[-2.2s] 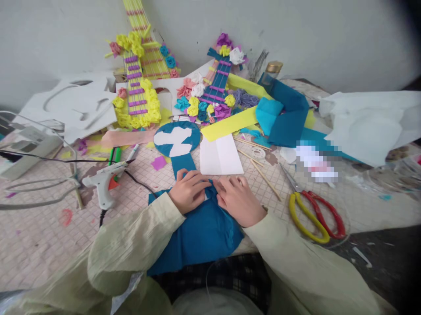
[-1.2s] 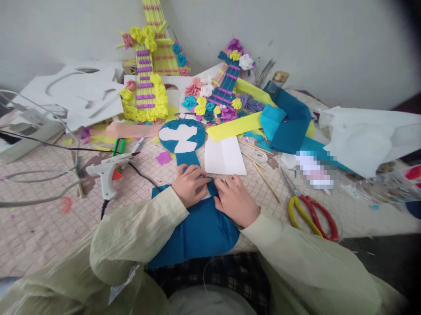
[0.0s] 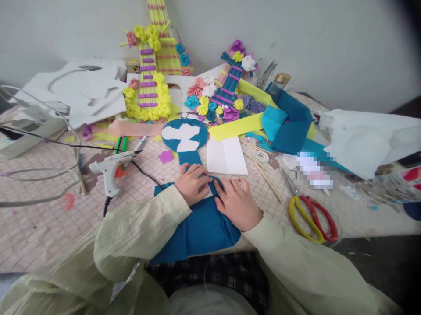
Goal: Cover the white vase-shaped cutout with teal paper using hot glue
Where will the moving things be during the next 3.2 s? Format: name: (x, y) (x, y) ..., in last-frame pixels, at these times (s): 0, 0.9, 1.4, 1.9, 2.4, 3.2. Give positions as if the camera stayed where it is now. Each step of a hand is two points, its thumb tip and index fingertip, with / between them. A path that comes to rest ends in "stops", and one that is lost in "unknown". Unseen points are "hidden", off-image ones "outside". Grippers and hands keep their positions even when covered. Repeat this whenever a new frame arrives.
left hand: (207, 183)/(213, 182) (206, 179)/(213, 174) (209, 184)/(217, 179) (210, 187)/(219, 182) (210, 187)/(218, 183) (179, 209)/(181, 190)
right hand: (217, 197)/(215, 181) (226, 186)/(222, 176) (228, 182)/(231, 186) (227, 180)/(234, 188) (222, 182)/(222, 186) (236, 189)/(227, 182)

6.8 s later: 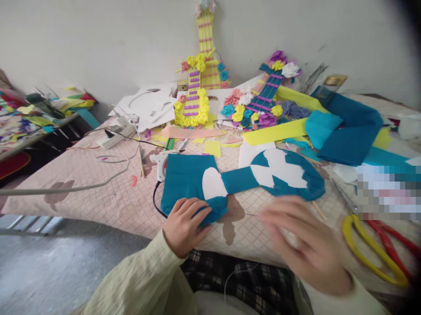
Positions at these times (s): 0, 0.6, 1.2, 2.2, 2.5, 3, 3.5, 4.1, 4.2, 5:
teal paper sheet: (187, 182) (189, 176) (189, 176) (189, 171) (189, 171) (189, 171) (189, 172) (190, 170) (190, 170) (205, 183)
left hand: (209, 223)/(213, 211) (212, 207)/(214, 208) (209, 213)/(210, 211) (213, 205)/(213, 200) (212, 205)/(212, 200) (210, 207)/(211, 202) (213, 212)/(214, 209) (215, 205)/(215, 203) (215, 204)/(215, 203) (197, 173)/(206, 174)
right hand: (257, 224)/(245, 215) (219, 203)/(221, 207) (222, 209)/(221, 210) (215, 209)/(219, 210) (215, 211)/(218, 209) (218, 207)/(218, 209) (220, 206)/(219, 209) (218, 205)/(222, 207) stops

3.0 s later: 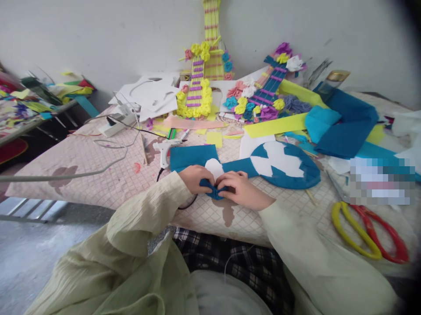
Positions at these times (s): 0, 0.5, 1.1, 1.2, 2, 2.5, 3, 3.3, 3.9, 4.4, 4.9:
teal paper sheet: (192, 158) (192, 159) (193, 157) (193, 157) (208, 170) (209, 170) (198, 163) (198, 163) (199, 161) stops
left hand: (212, 192)/(212, 188) (214, 197)/(215, 194) (216, 191)/(216, 190) (216, 190)/(216, 189) (200, 160)/(209, 162) (207, 155)/(215, 151) (207, 209)/(216, 195) (214, 209)/(221, 195) (214, 207)/(223, 195) (213, 203)/(223, 196) (213, 199)/(221, 199)
right hand: (219, 193)/(219, 195) (221, 192)/(219, 194) (219, 190)/(223, 192) (217, 191)/(223, 193) (220, 190)/(224, 193) (222, 189)/(225, 192) (223, 189)/(225, 193) (224, 189)/(225, 192) (222, 187)/(225, 182) (224, 185)/(225, 182) (223, 190)/(225, 183)

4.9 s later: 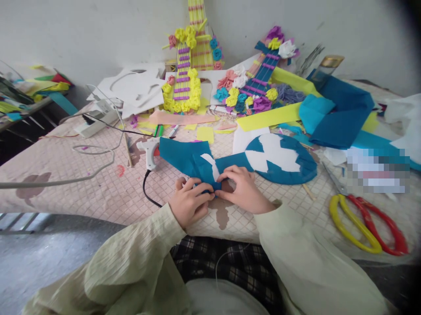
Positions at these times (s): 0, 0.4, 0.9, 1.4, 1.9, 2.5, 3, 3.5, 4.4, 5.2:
teal paper sheet: (189, 159) (189, 159) (189, 158) (188, 159) (189, 158) (190, 159) (190, 161) (192, 159) (192, 158) (195, 150)
left hand: (206, 201)/(214, 200) (205, 201)/(214, 199) (204, 202)/(215, 199) (203, 204)/(216, 197) (202, 205)/(216, 197) (203, 207)/(215, 196) (196, 215)/(204, 198) (200, 210)/(207, 193) (199, 196)/(209, 188) (200, 182)/(200, 177)

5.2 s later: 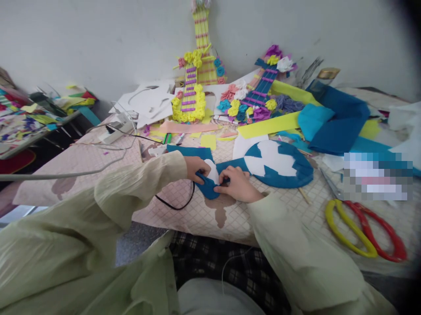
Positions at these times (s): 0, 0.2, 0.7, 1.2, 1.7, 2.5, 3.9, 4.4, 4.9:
teal paper sheet: (197, 156) (198, 155) (200, 177) (200, 179) (203, 177) (201, 168) (195, 163) (197, 162) (198, 160)
left hand: (202, 184)/(201, 180) (202, 190)/(209, 182) (207, 184)/(210, 182) (208, 184)/(213, 180) (218, 165)/(216, 166) (204, 161)/(201, 159) (201, 188)/(197, 194) (210, 185)/(205, 187) (209, 182)/(211, 183)

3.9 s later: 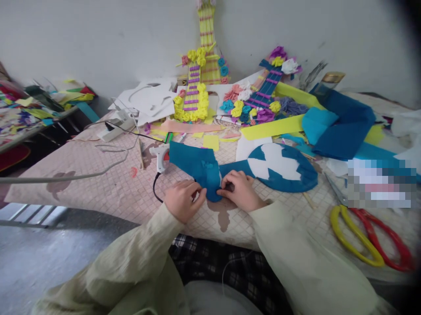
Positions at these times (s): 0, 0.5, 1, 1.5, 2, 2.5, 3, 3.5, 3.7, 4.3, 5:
left hand: (205, 190)/(200, 196) (213, 187)/(207, 189) (212, 184)/(214, 185) (216, 192)/(215, 182) (217, 194)/(215, 182) (215, 196)/(214, 183) (216, 199)/(215, 183) (215, 199)/(214, 183) (216, 199)/(214, 182) (217, 200)/(214, 182) (207, 195)/(212, 187)

